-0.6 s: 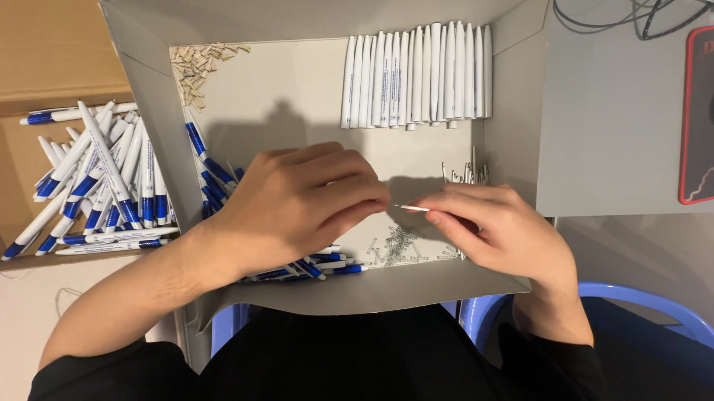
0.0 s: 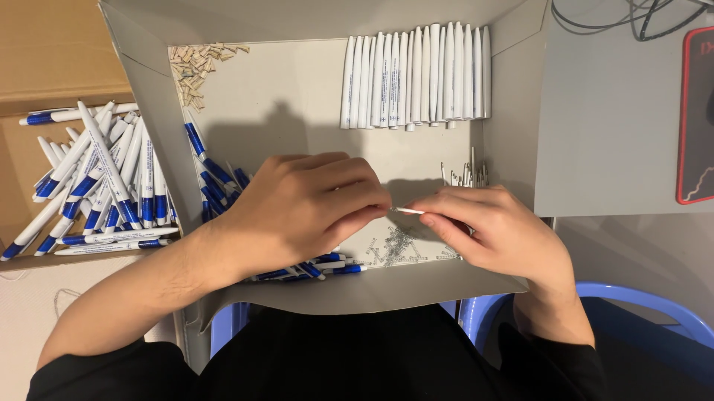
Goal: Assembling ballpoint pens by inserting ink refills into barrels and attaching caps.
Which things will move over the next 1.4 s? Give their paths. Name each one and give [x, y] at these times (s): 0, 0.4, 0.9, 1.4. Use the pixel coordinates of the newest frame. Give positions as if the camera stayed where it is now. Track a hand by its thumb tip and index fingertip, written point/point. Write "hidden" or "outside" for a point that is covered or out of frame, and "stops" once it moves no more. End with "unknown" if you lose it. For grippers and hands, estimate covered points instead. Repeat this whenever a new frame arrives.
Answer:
left hand: [384, 206]/[380, 204] [385, 204]/[380, 205] [383, 208]/[381, 209] [390, 232]/[399, 208]

